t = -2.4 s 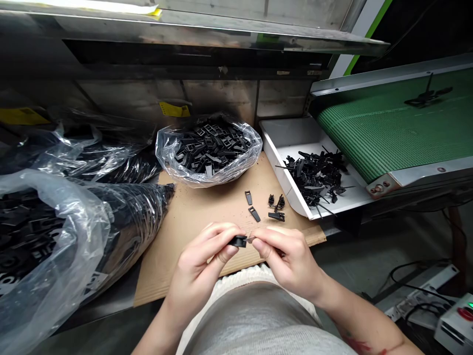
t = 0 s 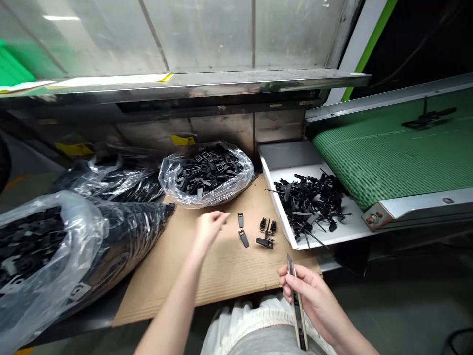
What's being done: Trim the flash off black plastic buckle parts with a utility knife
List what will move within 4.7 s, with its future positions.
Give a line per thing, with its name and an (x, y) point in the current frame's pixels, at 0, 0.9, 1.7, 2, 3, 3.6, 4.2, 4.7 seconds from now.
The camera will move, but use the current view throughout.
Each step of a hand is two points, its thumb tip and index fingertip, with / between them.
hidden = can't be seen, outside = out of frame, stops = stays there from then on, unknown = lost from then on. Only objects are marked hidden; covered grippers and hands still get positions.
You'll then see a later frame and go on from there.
utility knife: (296, 301) (232, 251) (229, 263) (231, 262) (244, 269) (261, 250) (237, 260) (249, 262)
flat black slotted buckle lever: (241, 220) (219, 261) (205, 257) (207, 256) (215, 260) (217, 261) (220, 259) (217, 263)
right hand: (285, 274)/(280, 274) (213, 251)/(216, 254) (208, 261)/(204, 247) (210, 259)/(207, 246) (221, 263)/(217, 252) (243, 244)/(239, 238) (216, 256)/(218, 267) (225, 261)/(221, 249)

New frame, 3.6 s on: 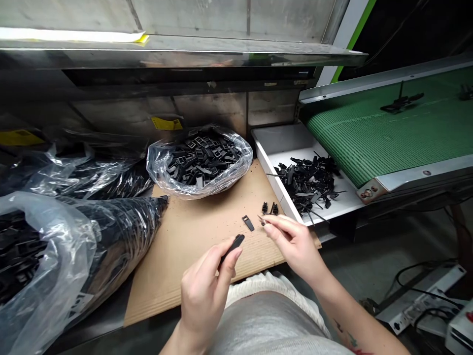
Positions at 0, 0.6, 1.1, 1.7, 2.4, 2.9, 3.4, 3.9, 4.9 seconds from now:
utility knife: (285, 230) (265, 242) (279, 242) (307, 242) (300, 242) (315, 242) (268, 240) (242, 248) (263, 240)
flat black slotted buckle lever: (232, 248) (233, 245) (228, 250) (225, 252) (222, 250) (227, 246) (231, 251) (218, 256) (220, 244)
left hand: (235, 254)/(238, 243) (224, 239)/(230, 241) (218, 239)/(218, 255) (219, 245)/(216, 265) (213, 238)/(210, 259) (220, 240)/(221, 256) (220, 240)/(223, 252) (224, 246)/(228, 244) (225, 246)/(230, 252)
right hand: (266, 227)/(259, 222) (244, 241)/(245, 252) (255, 245)/(246, 234) (255, 252)/(250, 255) (252, 246)/(247, 246) (258, 250)/(253, 255) (250, 246)/(249, 247) (242, 266)/(229, 247) (245, 243)/(236, 240)

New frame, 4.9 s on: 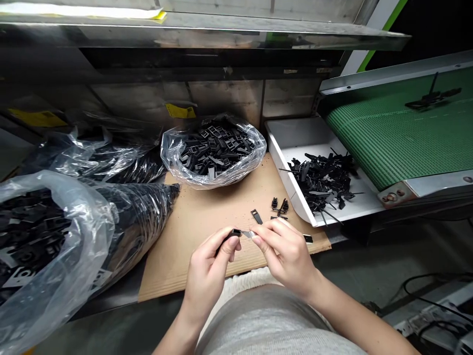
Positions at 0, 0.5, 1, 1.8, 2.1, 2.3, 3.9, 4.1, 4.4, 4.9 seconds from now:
utility knife: (277, 237) (272, 253) (284, 253) (277, 237) (278, 246) (280, 256) hidden outside (344, 264) (299, 235)
flat black slotted buckle lever: (232, 237) (233, 248) (241, 249) (238, 247) (237, 246) (240, 251) hidden hidden hidden hidden
flat black slotted buckle lever: (256, 216) (256, 216) (256, 216) (256, 216) (256, 216) (256, 216) (256, 216) (256, 216) (256, 217) (269, 229)
left hand: (238, 239)/(242, 245) (237, 249)/(244, 253) (243, 251)/(251, 255) (242, 249)/(249, 257) (241, 246)/(246, 249) (239, 248)/(244, 254) unknown
right hand: (258, 238)/(249, 234) (259, 253)/(245, 249) (260, 257)/(248, 250) (264, 231)/(255, 239) (265, 244)/(252, 243) (265, 255)/(252, 254) unknown

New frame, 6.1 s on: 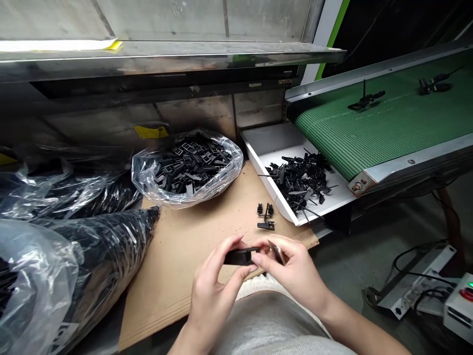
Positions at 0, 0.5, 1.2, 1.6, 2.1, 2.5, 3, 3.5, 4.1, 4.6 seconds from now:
utility knife: (276, 252) (286, 255) (285, 249) (286, 231) (264, 240) (265, 244) (291, 246) (309, 238) (315, 235) (286, 248)
flat black slotted buckle lever: (240, 256) (235, 255) (236, 251) (234, 254) (233, 256) (235, 256) (233, 255) (234, 255) (231, 249) (233, 246)
left hand: (247, 264)/(244, 240) (234, 263)/(238, 259) (234, 261)/(239, 258) (230, 263)/(234, 260) (233, 264)/(235, 262) (231, 255)/(236, 262) (227, 250)/(226, 269) (229, 252)/(227, 269) (228, 245)/(227, 263) (231, 244)/(228, 260)
right hand: (252, 257)/(248, 250) (268, 252)/(257, 234) (260, 245)/(250, 238) (276, 225)/(266, 222) (245, 235)/(253, 256) (244, 240)/(255, 264) (268, 249)/(253, 240) (259, 260)/(252, 251) (267, 253)/(258, 254) (254, 259)/(245, 253)

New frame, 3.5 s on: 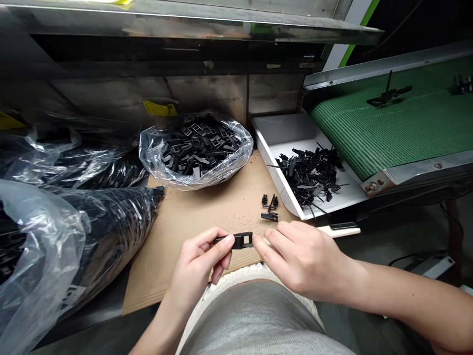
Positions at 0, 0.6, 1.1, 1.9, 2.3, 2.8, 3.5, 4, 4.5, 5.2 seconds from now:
utility knife: (321, 233) (327, 230) (294, 240) (275, 240) (286, 239) (265, 233) (251, 234) (226, 235) (254, 258) (257, 218)
flat black slotted buckle lever: (238, 241) (236, 235) (238, 232) (250, 236) (243, 243) (220, 258) (212, 254) (208, 257) (119, 210) hidden
black sprue with molded buckle parts: (270, 207) (270, 207) (270, 207) (270, 207) (270, 207) (270, 207) (270, 207) (270, 207) (270, 207) (239, 216)
left hand: (235, 238)/(231, 254) (235, 231)/(232, 248) (238, 229)/(233, 245) (256, 228)/(258, 224) (246, 247)/(253, 245) (225, 261)/(229, 266) (212, 255)/(217, 261) (215, 256)/(222, 257) (141, 196)/(147, 181) (210, 238)/(215, 229)
right hand: (266, 249)/(259, 239) (274, 242)/(264, 243) (260, 247)/(250, 240) (273, 251)/(258, 237) (264, 244)/(252, 244) (241, 236)/(233, 236) (225, 237)/(219, 240) (200, 245)/(211, 253) (242, 236)/(243, 241) (240, 213)/(240, 210)

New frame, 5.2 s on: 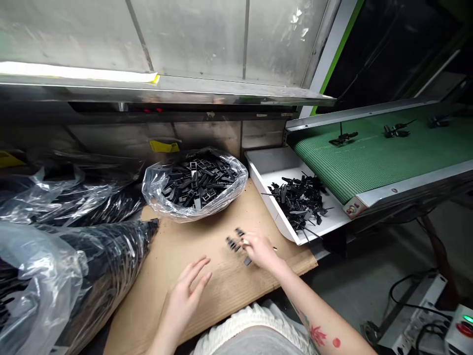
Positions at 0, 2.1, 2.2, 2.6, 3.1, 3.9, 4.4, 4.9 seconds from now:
utility knife: (257, 246) (380, 241) (317, 245) (267, 272) (255, 265) (258, 255) (267, 264) (272, 266)
small black buckle body: hidden hidden (248, 241) (220, 265) (228, 259) (236, 259) (226, 261) (224, 268)
right hand: (240, 241)/(240, 238) (381, 229)/(364, 223) (311, 245)/(295, 234) (245, 278)/(235, 279) (255, 257)/(245, 275) (239, 261)/(246, 266) (247, 262)/(235, 261) (246, 265)/(235, 264)

